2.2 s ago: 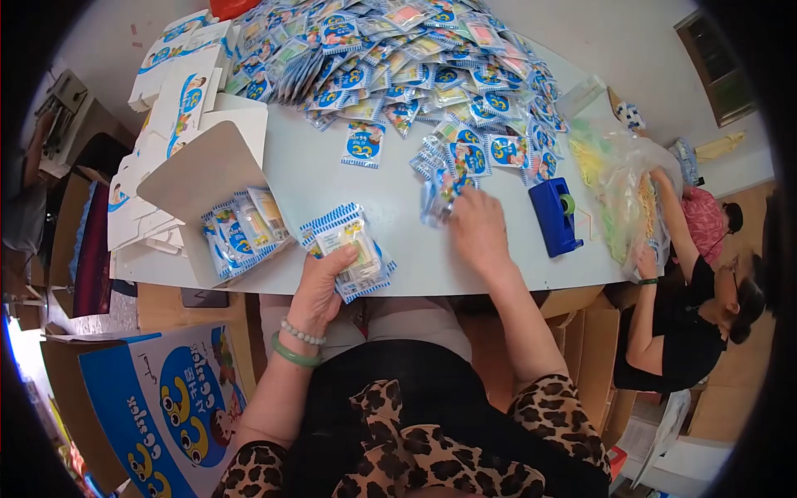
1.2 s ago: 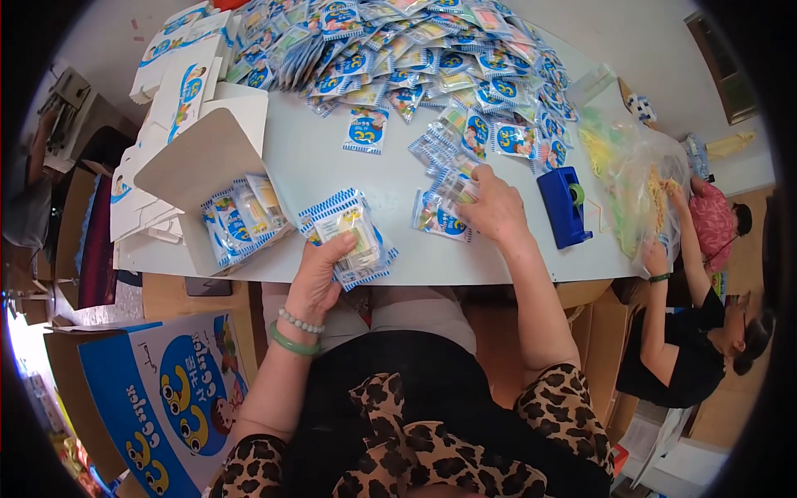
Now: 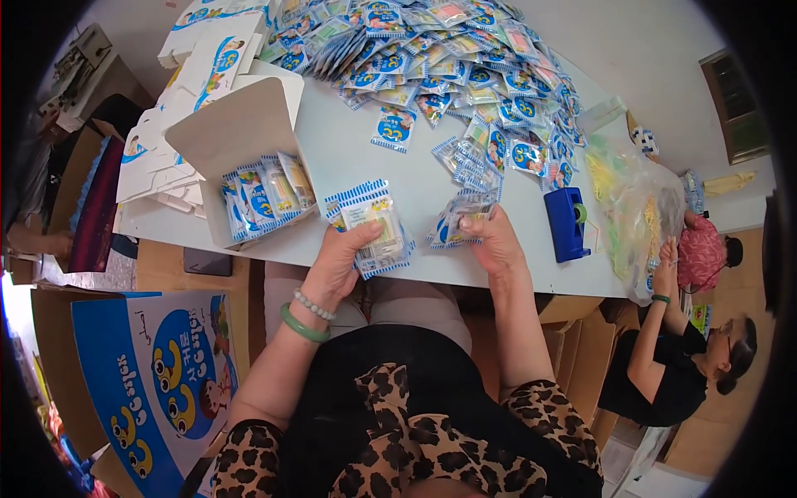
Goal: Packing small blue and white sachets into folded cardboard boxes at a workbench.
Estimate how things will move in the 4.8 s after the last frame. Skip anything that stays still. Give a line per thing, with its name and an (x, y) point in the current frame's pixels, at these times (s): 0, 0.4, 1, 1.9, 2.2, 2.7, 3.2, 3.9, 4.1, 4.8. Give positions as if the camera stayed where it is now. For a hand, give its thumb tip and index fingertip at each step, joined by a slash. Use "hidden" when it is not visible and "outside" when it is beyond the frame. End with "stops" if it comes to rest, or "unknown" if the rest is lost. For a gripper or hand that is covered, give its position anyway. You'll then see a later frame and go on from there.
white and blue cardboard box: (255, 178) (255, 178) (255, 178) (269, 170) (268, 171) (266, 172) (265, 173) (267, 179) (274, 179) (277, 183)
stack of blue and white sachets: (370, 228) (381, 230) (357, 229) (279, 180) (279, 184) (273, 180) (264, 182) (281, 187) (281, 190) hidden
small bunch of blue and white sachets: (462, 220) (464, 229) (392, 226) hidden hidden hidden hidden hidden hidden hidden
left hand: (381, 227)/(382, 206) (399, 233)/(387, 204) (386, 246)/(354, 199) (285, 183)/(246, 165) (290, 185)/(240, 170) (280, 208)/(271, 177) (260, 206)/(252, 189) (302, 227)/(299, 193) (303, 228)/(302, 194) (202, 211)/(212, 198)
right hand: (461, 223)/(460, 200) (446, 250)/(446, 219) (370, 266)/(363, 235) (330, 208)/(327, 184) (328, 210)/(325, 184) (296, 212)/(291, 190) (290, 203)/(284, 177) (335, 164)/(337, 140) (305, 178)/(306, 151) (297, 186)/(323, 151)

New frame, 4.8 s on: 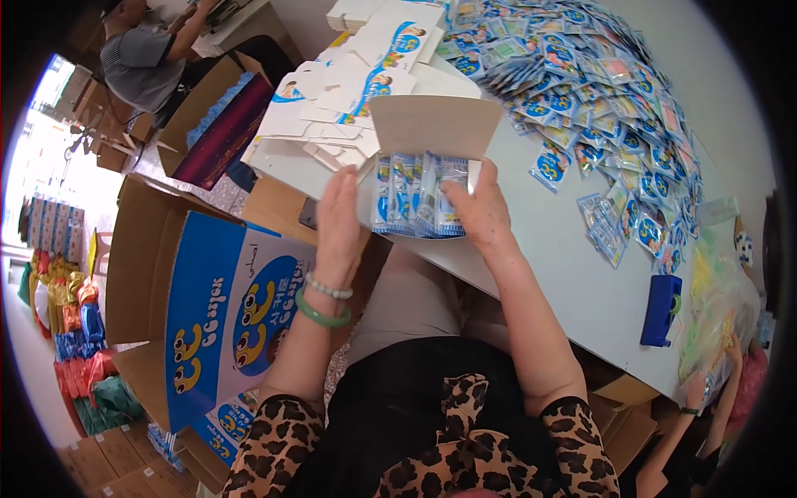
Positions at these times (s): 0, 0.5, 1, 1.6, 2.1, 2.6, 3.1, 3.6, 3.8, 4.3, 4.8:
white and blue cardboard box: (426, 177) (431, 176) (432, 176) (429, 177) (422, 180) (431, 172) (429, 173) (427, 187) (430, 192) (435, 211) (510, 235)
left hand: (350, 177)/(361, 168) (395, 173)/(404, 158) (393, 207)/(387, 196) (398, 207)/(394, 202) (389, 198)/(393, 201) (400, 204)/(394, 202) (398, 180)/(397, 164) (398, 189)/(400, 150) (399, 186)/(403, 157) (380, 237)/(411, 204) (488, 251)/(509, 225)
right hand: (448, 187)/(478, 163) (449, 186)/(476, 163) (462, 183)/(495, 159) (382, 179)/(387, 181) (384, 182)/(385, 178) (402, 188)/(397, 186) (490, 165)/(496, 144) (453, 176)/(456, 141) (469, 173)/(457, 152) (468, 208)/(457, 189) (550, 281)/(539, 243)

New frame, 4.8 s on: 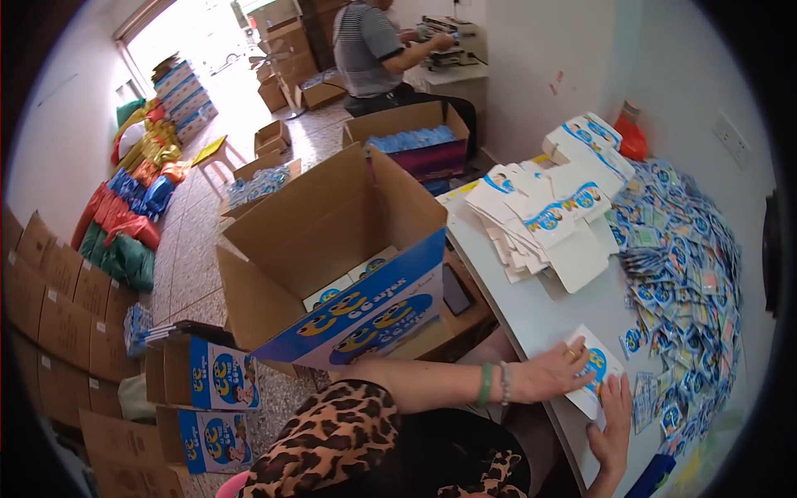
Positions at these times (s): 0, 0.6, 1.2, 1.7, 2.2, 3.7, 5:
white and blue cardboard box: (590, 371) (594, 366) (598, 370) (592, 366) (589, 367) (590, 356) (595, 352)
left hand: (567, 378)/(590, 365) (577, 385)/(599, 365) (580, 403)/(598, 373) (572, 389)/(594, 370) (560, 385)/(590, 368) (570, 378)/(594, 352) (582, 380)/(596, 354)
right hand: (592, 419)/(600, 388) (599, 402)/(608, 373) (584, 405)/(605, 371) (580, 399)/(594, 376) (576, 401)/(586, 381) (643, 495)/(641, 494) (606, 427)/(601, 430)

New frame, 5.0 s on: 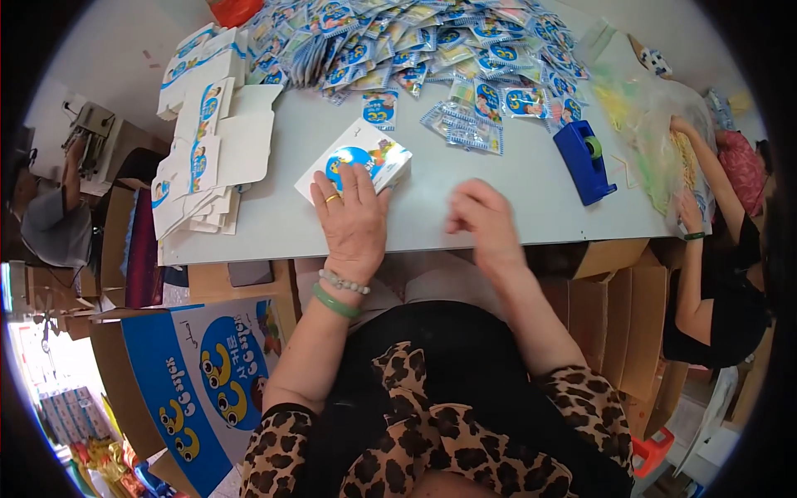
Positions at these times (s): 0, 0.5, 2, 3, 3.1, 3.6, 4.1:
white and blue cardboard box: (355, 168) (356, 166) (360, 157) (148, 376) (171, 367) (220, 394) (214, 393)
left hand: (382, 195)/(356, 168) (372, 209)/(366, 182) (392, 179)/(355, 118) (142, 379)/(122, 339) (169, 369)/(147, 331) (235, 396)/(214, 370) (236, 392)/(214, 360)
right hand: (454, 198)/(454, 206) (382, 188)/(388, 199) (413, 187)/(424, 188) (444, 167)/(454, 170) (443, 165)/(453, 168) (456, 166)/(467, 172) (428, 180)/(433, 186)

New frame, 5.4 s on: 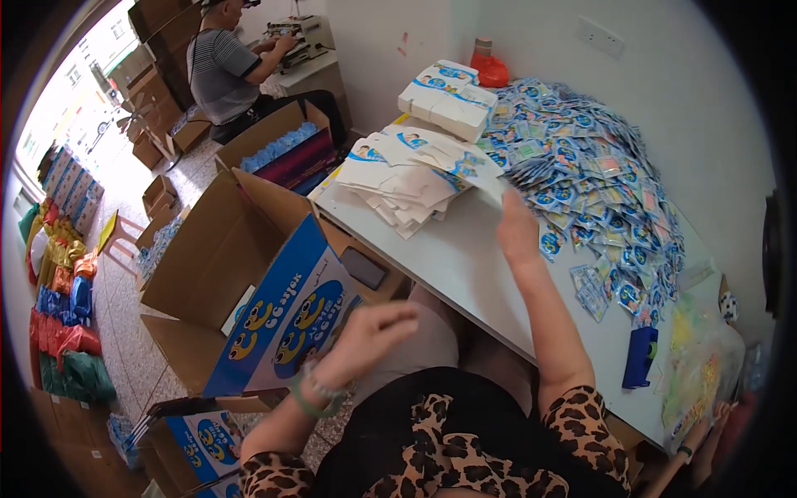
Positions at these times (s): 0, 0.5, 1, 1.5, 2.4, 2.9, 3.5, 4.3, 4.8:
white and blue folding box blank: (458, 162) (481, 249) (521, 299) (520, 303) (565, 307) (572, 207) (535, 260) (537, 277) (529, 274)
white and blue folding box blank: hidden hidden hidden (494, 288) (421, 166) (426, 174) stops
left hand: (413, 328)/(415, 308) (446, 282)/(445, 260) (457, 274)/(477, 272) (464, 267)/(489, 274) (409, 178)/(391, 158) (508, 241)/(507, 225) (483, 251)/(479, 227) (532, 277)/(530, 272) (494, 310)/(489, 303)
right hand: (504, 215)/(503, 199) (523, 329)/(534, 306) (564, 320)/(562, 315) (574, 325)/(563, 321) (614, 317)/(613, 304) (521, 287)/(516, 267) (572, 272)/(572, 255) (559, 299)/(561, 288) (552, 320)/(548, 314)

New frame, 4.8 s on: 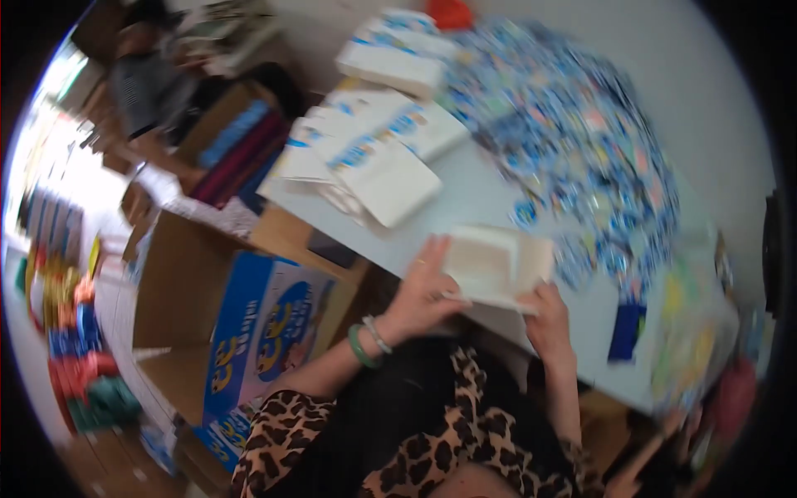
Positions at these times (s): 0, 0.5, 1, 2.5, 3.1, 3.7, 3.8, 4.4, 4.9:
white and blue folding box blank: (496, 268) (488, 252) (484, 258) (478, 266) (491, 281) (455, 261) (455, 237) (460, 230) (447, 225)
single blue and white sachet: (524, 213) (524, 213) (524, 213) (524, 213) (524, 213) (524, 213) (524, 213) (524, 213) (521, 230)
left hand: (461, 301)/(455, 295) (467, 281)/(457, 265) (472, 296)/(464, 270) (462, 242)/(452, 222) (446, 287)/(453, 258) (426, 289)/(426, 265) (422, 269)/(420, 248) (359, 200)/(361, 212) (412, 286)/(409, 300)
right hand: (528, 306)/(522, 301) (513, 301)/(515, 274) (521, 322)/(515, 305) (498, 268)/(505, 229) (530, 298)/(521, 277) (499, 277)/(493, 273) (498, 266)/(490, 262) (518, 257)/(513, 247) (504, 271)/(511, 249)

